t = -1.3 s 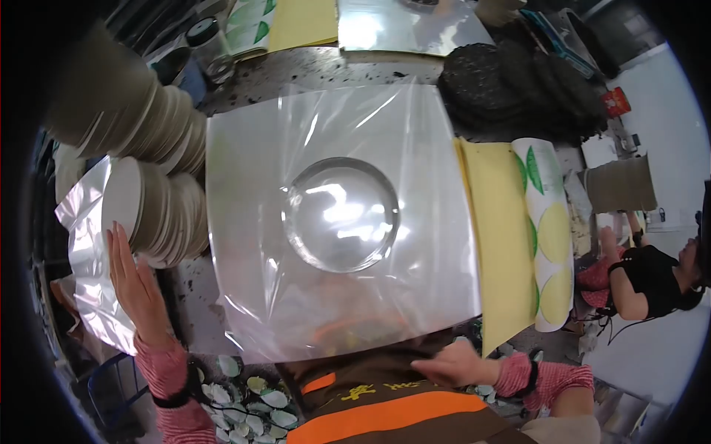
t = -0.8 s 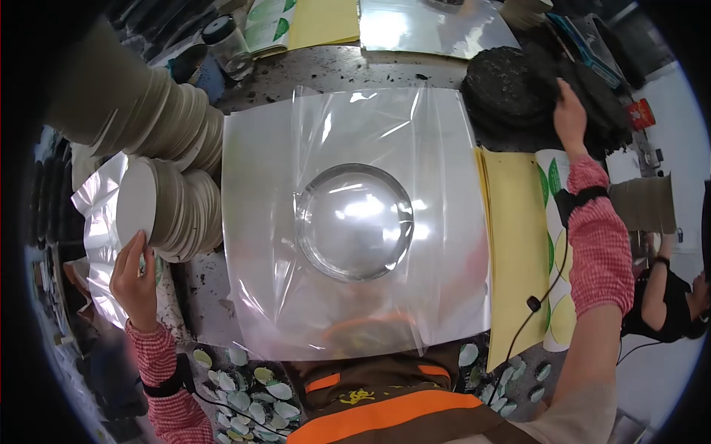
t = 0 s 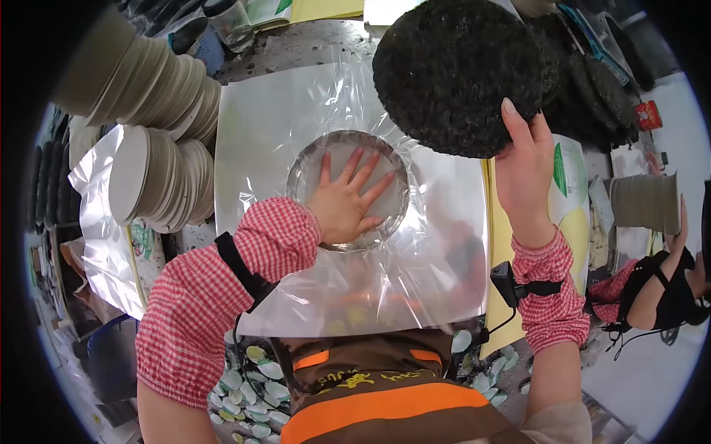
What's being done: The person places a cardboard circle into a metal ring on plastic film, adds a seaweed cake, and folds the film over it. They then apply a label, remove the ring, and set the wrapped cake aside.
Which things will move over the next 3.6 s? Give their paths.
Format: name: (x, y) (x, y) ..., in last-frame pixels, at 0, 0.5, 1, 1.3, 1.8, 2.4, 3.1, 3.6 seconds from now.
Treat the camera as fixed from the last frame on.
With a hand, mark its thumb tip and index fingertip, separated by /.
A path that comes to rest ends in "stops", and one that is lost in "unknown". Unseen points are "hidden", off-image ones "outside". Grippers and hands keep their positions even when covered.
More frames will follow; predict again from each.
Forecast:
dark round seaweed cake: (458, 77) (342, 186) (347, 194) (349, 194) (348, 194) (346, 197) (341, 203) (341, 203)
clear plastic film sheet: (349, 194) (343, 202) (343, 202) (343, 202) (343, 202) (343, 202) (344, 205) (329, 186)
left hand: (379, 218)/(391, 172) (311, 189)/(307, 149) (308, 188)/(317, 150) (317, 235)/(328, 167) (315, 222)/(329, 174) (331, 150)/(333, 142) (307, 263)/(286, 210) (340, 250)/(299, 167)
right hand: (508, 105)/(502, 88) (357, 218)/(348, 187) (342, 229)/(342, 162) (343, 231)/(344, 160) (361, 230)/(373, 220) (367, 158)/(366, 152) (422, 243)/(441, 188) (351, 218)/(354, 182)

